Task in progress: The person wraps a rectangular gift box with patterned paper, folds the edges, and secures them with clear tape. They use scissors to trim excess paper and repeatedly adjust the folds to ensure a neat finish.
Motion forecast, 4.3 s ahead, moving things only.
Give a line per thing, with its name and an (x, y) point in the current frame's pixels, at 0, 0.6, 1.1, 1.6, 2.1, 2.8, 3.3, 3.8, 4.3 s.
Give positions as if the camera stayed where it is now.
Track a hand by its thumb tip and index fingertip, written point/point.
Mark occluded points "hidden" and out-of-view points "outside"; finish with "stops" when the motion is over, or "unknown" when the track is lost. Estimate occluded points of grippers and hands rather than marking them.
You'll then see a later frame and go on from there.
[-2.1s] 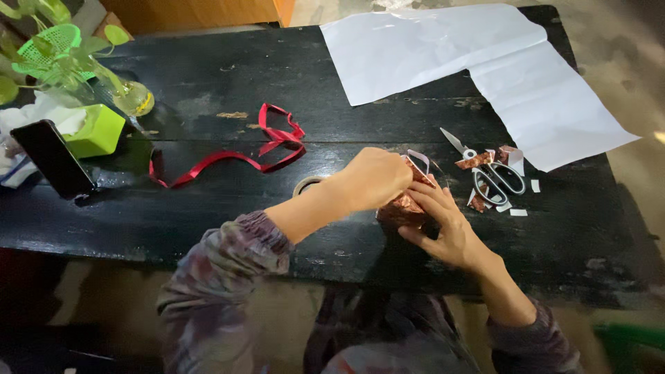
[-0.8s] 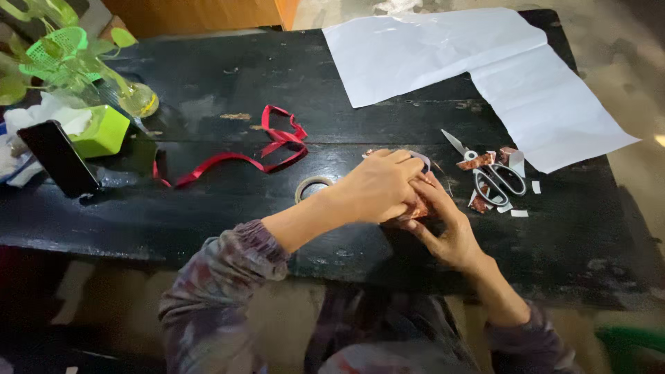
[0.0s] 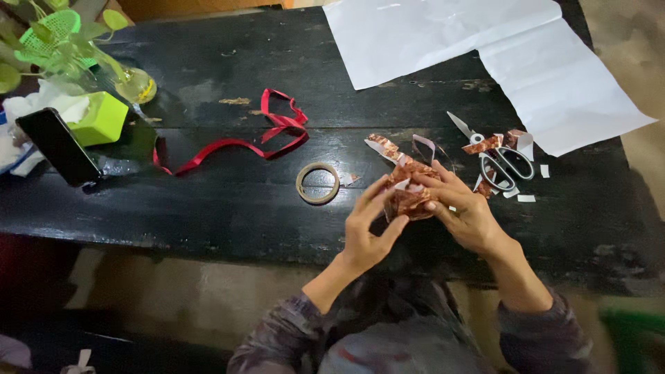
left hand: (405, 216)/(396, 189) (413, 227)/(398, 191) (410, 222)/(403, 190) (416, 223)/(396, 185) (416, 222)/(398, 186) (408, 208)/(409, 186) (411, 199)/(407, 193) (414, 201)/(410, 194) (413, 188)/(402, 182)
right hand: (428, 205)/(415, 188) (425, 209)/(415, 197) (421, 208)/(418, 200) (414, 213)/(397, 199) (433, 218)/(404, 206) (436, 217)/(440, 194) (427, 206)/(430, 197) (424, 200)/(435, 180) (424, 190)/(435, 185)

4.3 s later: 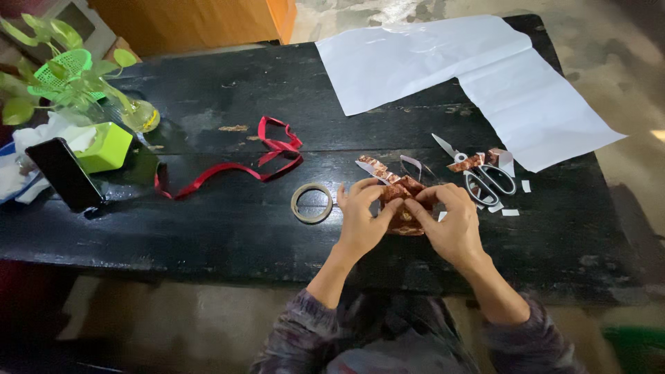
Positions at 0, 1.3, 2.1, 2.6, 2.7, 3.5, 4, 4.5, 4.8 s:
left hand: (400, 203)/(390, 198) (398, 198)/(398, 187) (398, 199)/(398, 192) (404, 199)/(408, 185) (407, 201)/(412, 188) (411, 185)/(413, 178) (403, 194)/(416, 156) (398, 209)/(400, 172) (401, 215)/(393, 166)
right hand: (410, 204)/(420, 199) (411, 202)/(414, 187) (413, 196)/(411, 184) (425, 194)/(420, 181) (427, 194)/(422, 184) (396, 235)/(404, 204) (402, 233)/(407, 208) (420, 180)/(413, 170) (411, 183)/(408, 173)

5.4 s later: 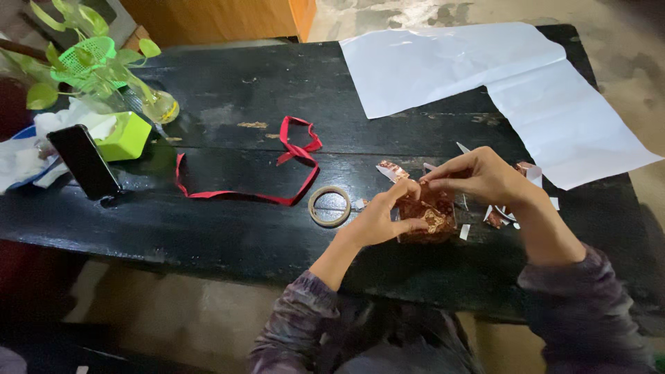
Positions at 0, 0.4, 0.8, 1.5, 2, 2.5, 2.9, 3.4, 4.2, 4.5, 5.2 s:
scissors with black and white handles: (465, 150) (465, 150) (465, 150) (465, 150) (465, 150) (465, 150) (465, 150) (465, 150) (493, 179) (519, 175) (508, 198)
left hand: (426, 227)/(417, 197) (426, 228)/(422, 193) (426, 226)/(431, 204) (422, 224)/(432, 204) (423, 224)/(423, 190) (414, 219)/(416, 206) (412, 216)/(411, 203) (410, 218)/(409, 202) (412, 201)/(409, 182) (417, 204)/(411, 188) (420, 201)/(417, 193)
right hand: (435, 186)/(425, 178) (431, 185)/(429, 180) (431, 188)/(424, 181) (423, 190)/(422, 181) (421, 188)/(421, 180) (427, 230)/(424, 208) (419, 243)/(427, 203) (419, 242)/(430, 200) (509, 211)/(526, 195) (544, 204)/(557, 182) (553, 238)/(556, 193)

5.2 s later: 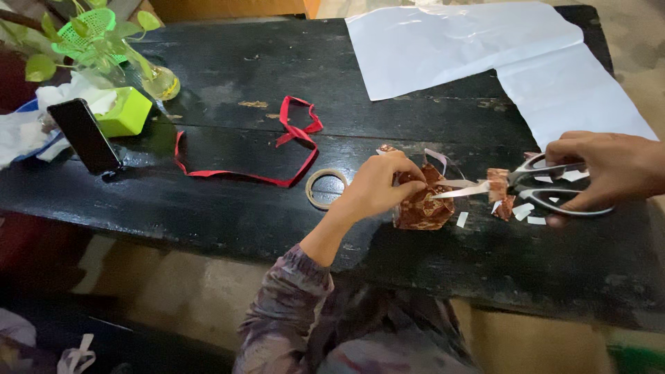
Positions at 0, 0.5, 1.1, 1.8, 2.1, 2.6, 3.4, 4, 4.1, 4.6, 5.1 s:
scissors with black and white handles: (514, 185) (484, 181) (482, 180) (544, 164) (511, 173) (503, 170) (499, 166) (536, 188) stops
roll of tape: (326, 188) (326, 188) (326, 188) (326, 188) (326, 188) (326, 188) (328, 173) (403, 154) (402, 160) (384, 170) (367, 198)
left hand: (422, 186)/(420, 178) (423, 189)/(422, 182) (424, 187)/(424, 180) (370, 159)/(371, 156) (378, 164)/(376, 158) (378, 159)/(375, 150) (337, 186)/(329, 182) (387, 175)/(379, 167) (389, 179)/(376, 172) (383, 182)/(364, 172) (350, 163)/(369, 159)
right hand: (558, 227)/(564, 180) (529, 216)/(534, 174) (532, 207)/(544, 172) (569, 201)/(591, 183) (529, 202)/(553, 192) (513, 193)/(533, 191) (503, 197)/(531, 191) (440, 139)/(434, 103) (426, 145)/(425, 108) (429, 156)/(423, 136) (414, 169)/(403, 153)

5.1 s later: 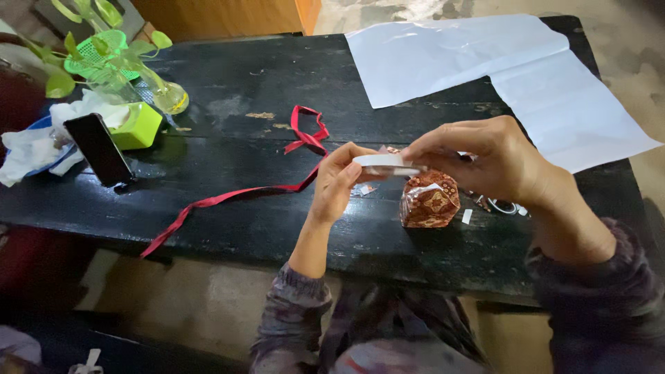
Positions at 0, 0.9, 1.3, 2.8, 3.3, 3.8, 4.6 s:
scissors with black and white handles: (497, 202) (497, 202) (492, 167) (488, 158) (495, 166) stops
roll of tape: (389, 164) (383, 184) (367, 160) (431, 136) (420, 151) (418, 155) (410, 154)
small white piece of tape: hidden hidden hidden (449, 120) (434, 129) hidden hidden
left hand: (357, 163)/(374, 160) (405, 200)/(386, 149) (380, 173)/(374, 132) (437, 153)/(457, 116) (423, 164)/(433, 123) (413, 151)/(437, 135) (426, 204)/(394, 143)
right hand: (418, 164)/(407, 150) (398, 157)/(399, 128) (496, 196)/(515, 186) (497, 192)/(510, 182) (508, 193)/(524, 178) (450, 134)/(451, 121) (436, 193)/(476, 165)

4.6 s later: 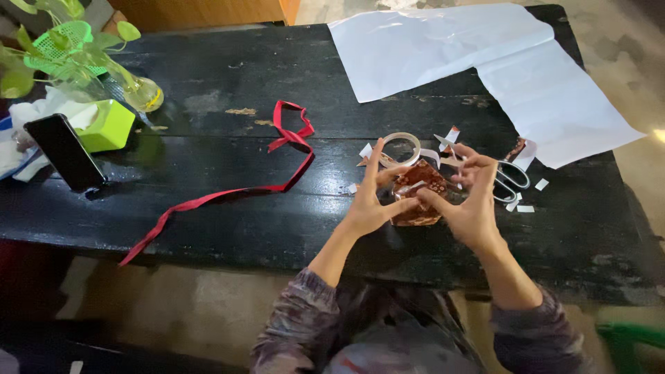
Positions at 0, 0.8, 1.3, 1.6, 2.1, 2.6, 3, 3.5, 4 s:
small white piece of tape: hidden (424, 190) (412, 190) (408, 189) (407, 190) (412, 190) (407, 189) hidden hidden
left hand: (416, 203)/(380, 141) (414, 197)/(382, 151) (416, 197)/(379, 147) (417, 196)/(378, 146) (412, 196)/(374, 152) (400, 191)/(369, 156) (396, 190)/(371, 155) (397, 197)/(367, 158) (402, 203)/(368, 158)
right hand: (425, 192)/(464, 163) (441, 185)/(441, 184) (421, 185)/(425, 186) (416, 185)/(426, 186) (414, 189)/(427, 188) (423, 185)/(444, 185) (420, 187)/(426, 181) (402, 190)/(409, 184) (404, 191)/(412, 186)

